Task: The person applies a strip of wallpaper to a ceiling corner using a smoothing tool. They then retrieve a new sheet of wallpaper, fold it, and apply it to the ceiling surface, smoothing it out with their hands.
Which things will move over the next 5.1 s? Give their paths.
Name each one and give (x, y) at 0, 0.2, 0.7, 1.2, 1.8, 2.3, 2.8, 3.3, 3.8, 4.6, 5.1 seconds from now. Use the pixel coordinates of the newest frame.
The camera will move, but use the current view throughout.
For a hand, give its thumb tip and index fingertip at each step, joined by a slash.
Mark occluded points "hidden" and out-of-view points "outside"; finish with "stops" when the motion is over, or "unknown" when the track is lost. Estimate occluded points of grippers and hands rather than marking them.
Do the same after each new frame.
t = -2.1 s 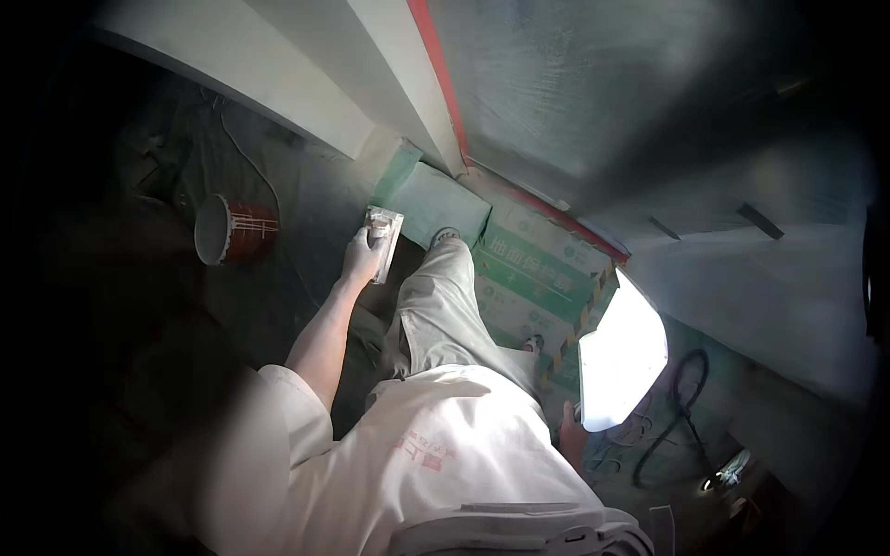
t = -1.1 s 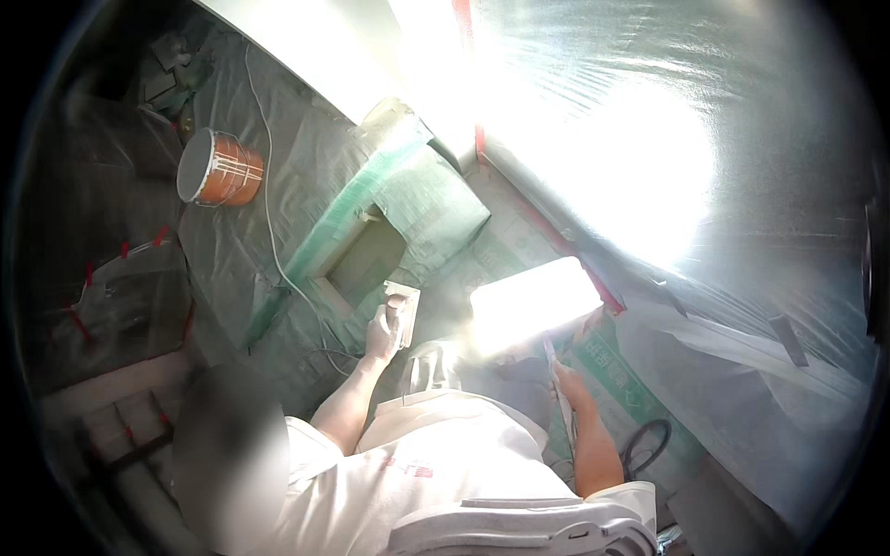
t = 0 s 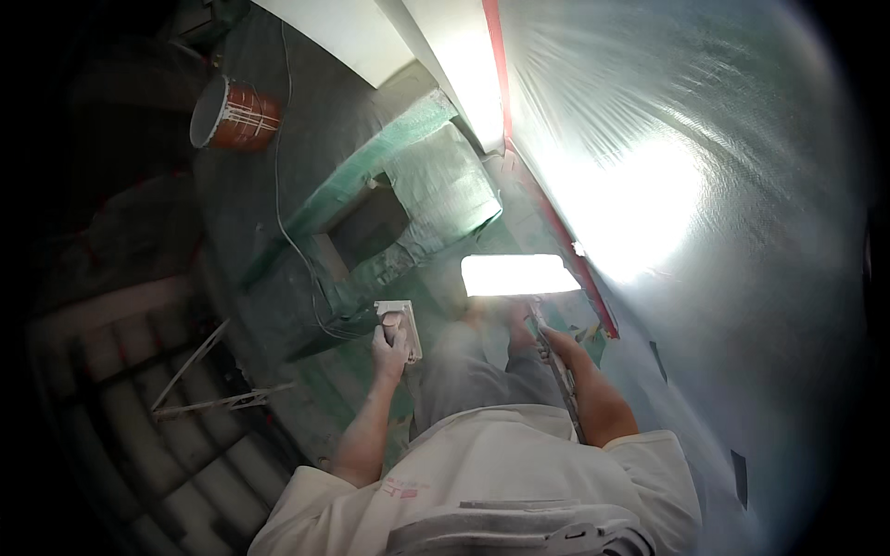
hand sanding block: (398, 329) (413, 322) (437, 301) (447, 284) (475, 260) (448, 238) (439, 232) (464, 212) (518, 185) (500, 140) (497, 144)
LED work lamp with handle: (519, 277) (514, 271) (500, 260) (498, 249) (514, 248) (525, 248) (527, 229) (476, 198) stops
left hand: (403, 331)/(396, 332) (418, 321)/(411, 319) (439, 306)/(435, 303) (450, 294)/(447, 291) (477, 271)/(472, 262) (447, 247)/(440, 234) (444, 248)/(434, 238) (470, 230)/(462, 220) (449, 211)/(443, 202) (463, 217)/(451, 201) (461, 213)/(449, 198)
right hand: (542, 325)/(538, 341) (531, 327)/(533, 340) (517, 319)/(522, 323) (514, 306)/(518, 306) (522, 298)/(529, 294) (531, 293)/(538, 292) (543, 276)/(547, 281) (477, 245)/(478, 233) (513, 195)/(515, 188) (494, 151)/(498, 141) (490, 152)/(493, 144)

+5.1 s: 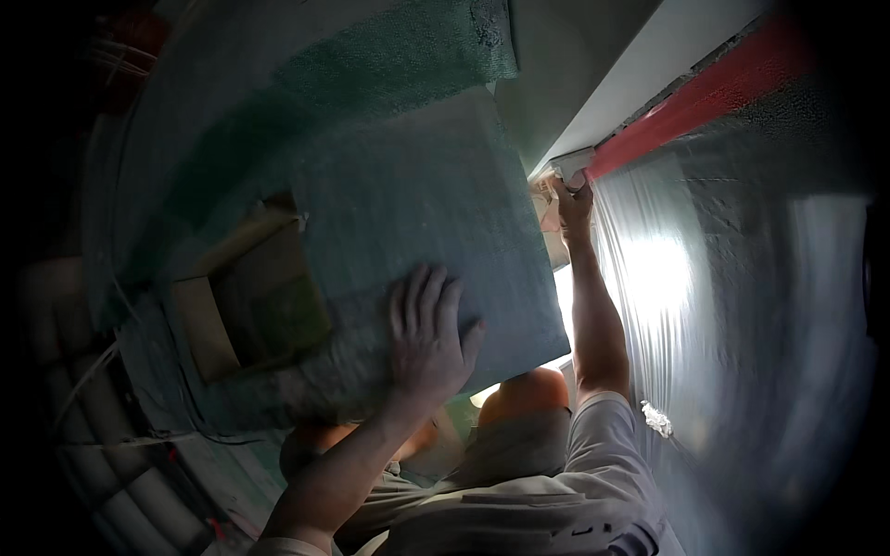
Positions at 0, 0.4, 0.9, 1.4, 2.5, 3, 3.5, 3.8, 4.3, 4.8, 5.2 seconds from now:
hand sanding block: (570, 167) (557, 173) (549, 185) (561, 172) (560, 173) (580, 160) (600, 159) (613, 158) (645, 105) (644, 136) (564, 178)
right hand: (552, 179)/(560, 165) (546, 179)/(554, 169) (533, 193)/(541, 189) (543, 180)/(550, 178) (541, 181)/(551, 179) (558, 169)/(569, 178) (776, 8)/(759, 14) (606, 167)/(613, 153) (659, 103)/(684, 92) (636, 142)/(659, 126) (559, 188)/(582, 175)

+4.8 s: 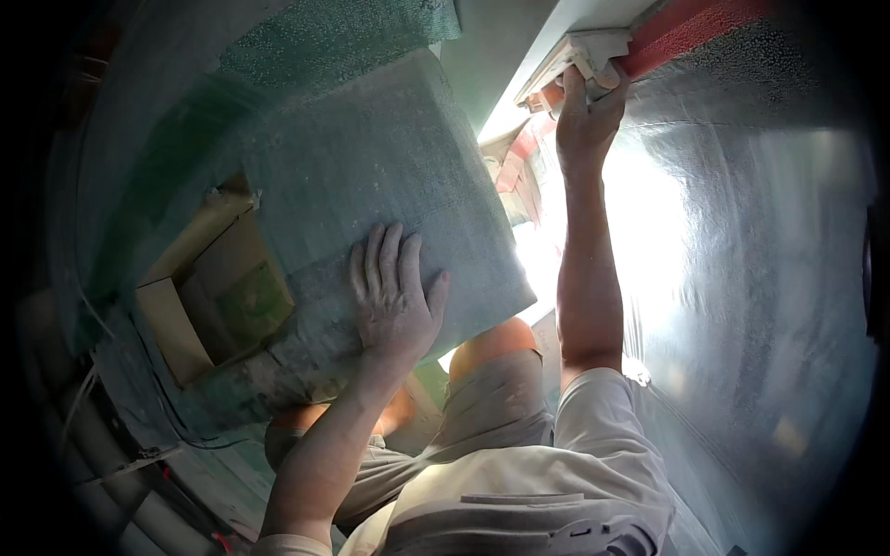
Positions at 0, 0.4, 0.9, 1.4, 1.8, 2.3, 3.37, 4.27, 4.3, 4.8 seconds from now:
hand sanding block: (577, 65) (506, 132) (564, 75) (538, 113) (534, 137) (441, 207) (448, 269) stops
left hand: (437, 277)/(413, 235) (436, 277)/(412, 236) (441, 283)/(412, 245) (444, 283)/(415, 244) (443, 281)/(418, 243) (433, 280)/(406, 241) (369, 498)/(373, 484) outside outside outside
right hand: (570, 72)/(593, 57) (502, 142)/(524, 128) (556, 78)/(570, 70) (519, 122)/(533, 110) (521, 154)/(528, 147) (446, 217)/(471, 173) (549, 307)/(549, 273) (583, 548)/(583, 530) (594, 545)/(596, 528) outside

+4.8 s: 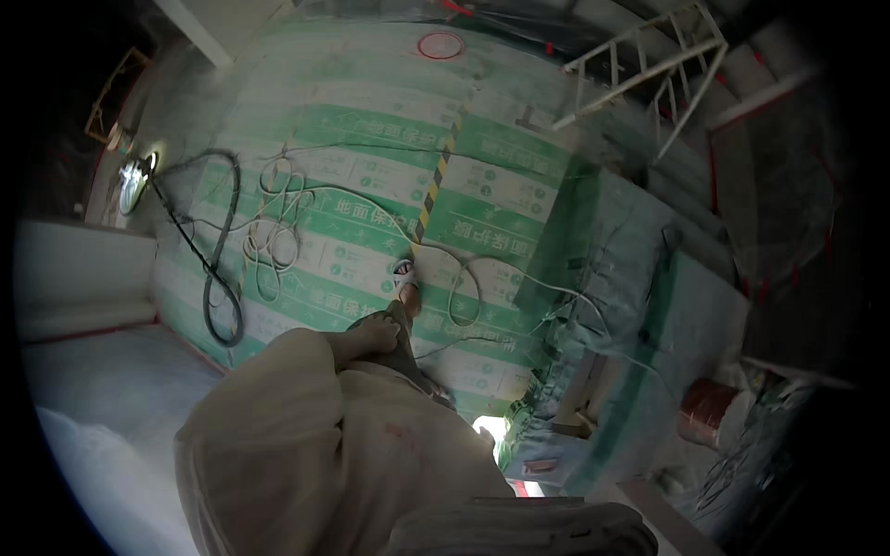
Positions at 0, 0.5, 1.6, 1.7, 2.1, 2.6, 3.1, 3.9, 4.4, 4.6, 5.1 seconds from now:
left hand: (396, 338)/(395, 330) (333, 257)/(334, 262) (223, 115)/(226, 121) (202, 96)/(205, 102) (168, 89)/(169, 95) (168, 99)/(170, 105) (113, 110)/(115, 114) (115, 141)/(120, 141) (79, 208)/(82, 209) (80, 224)/(83, 226) (73, 260)/(76, 259)
right hand: (486, 418)/(486, 417) (493, 234)/(495, 236) unknown

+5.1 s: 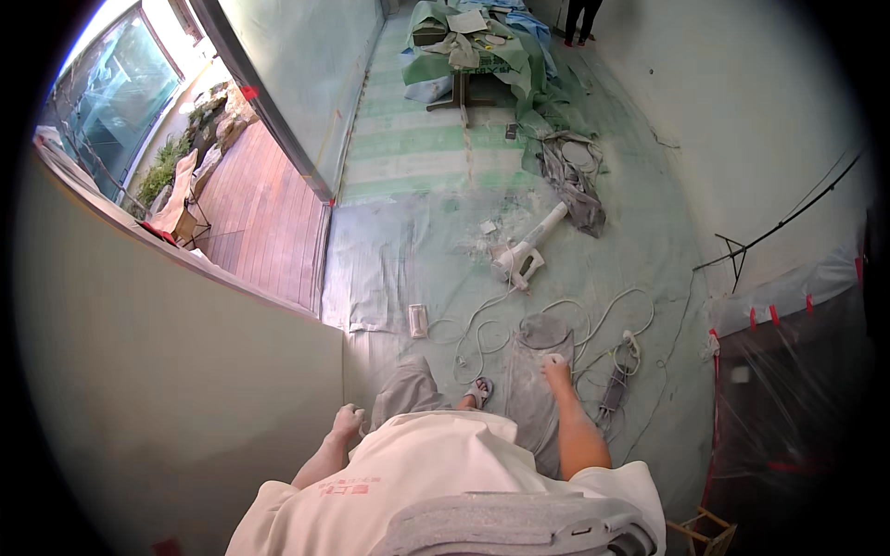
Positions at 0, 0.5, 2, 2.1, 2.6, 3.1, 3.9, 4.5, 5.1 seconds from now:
white P240 sandpaper sheet: (467, 22) (467, 22) (467, 22) (466, 26) (474, 22) (496, 20) stops
left hand: (371, 407)/(369, 408) (405, 247)/(403, 254) (453, 12)/(452, 12) (451, 14)/(450, 13) (456, 4)/(457, 7) (477, 7)/(481, 4) (490, 3)/(492, 10) stops
right hand: (553, 357)/(551, 358) (542, 277)/(541, 284) (510, 74)/(511, 81) (507, 62)/(508, 69) (484, 17)/(481, 24) (495, 11)/(492, 17) (505, 6)/(499, 14) stops

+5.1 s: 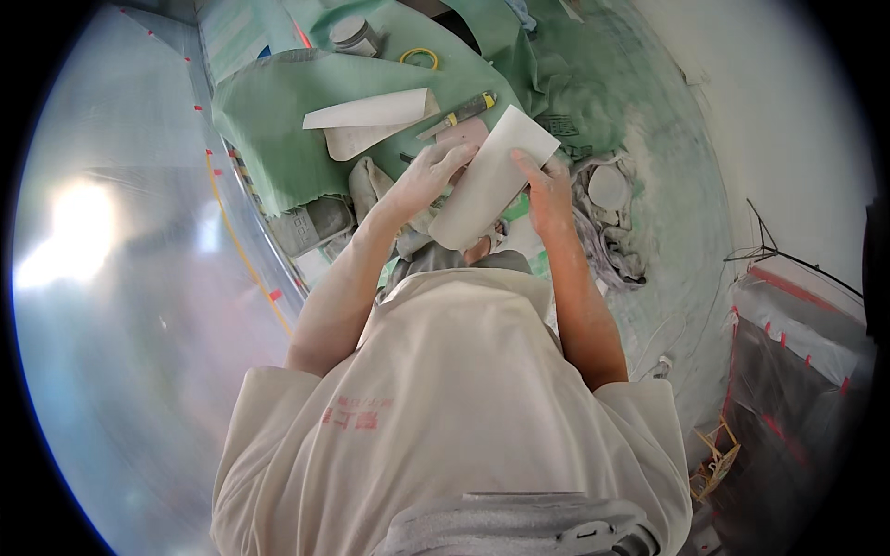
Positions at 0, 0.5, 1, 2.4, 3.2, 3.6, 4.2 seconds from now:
white P240 sandpaper sheet: (492, 178) (480, 183) (528, 137) (510, 171) (504, 197) (510, 210) (522, 195)
left hand: (472, 150)/(480, 155) (489, 126)/(489, 139) (446, 172)/(457, 166) (504, 167)/(501, 174) (502, 139)/(502, 150) (508, 127)/(508, 145) (510, 160)/(507, 178)
right hand: (517, 152)/(510, 150) (505, 147)/(496, 148) (570, 119)/(569, 112) (549, 139)/(540, 135) (524, 166)/(515, 169) (522, 174)/(514, 178) (540, 160)/(529, 166)

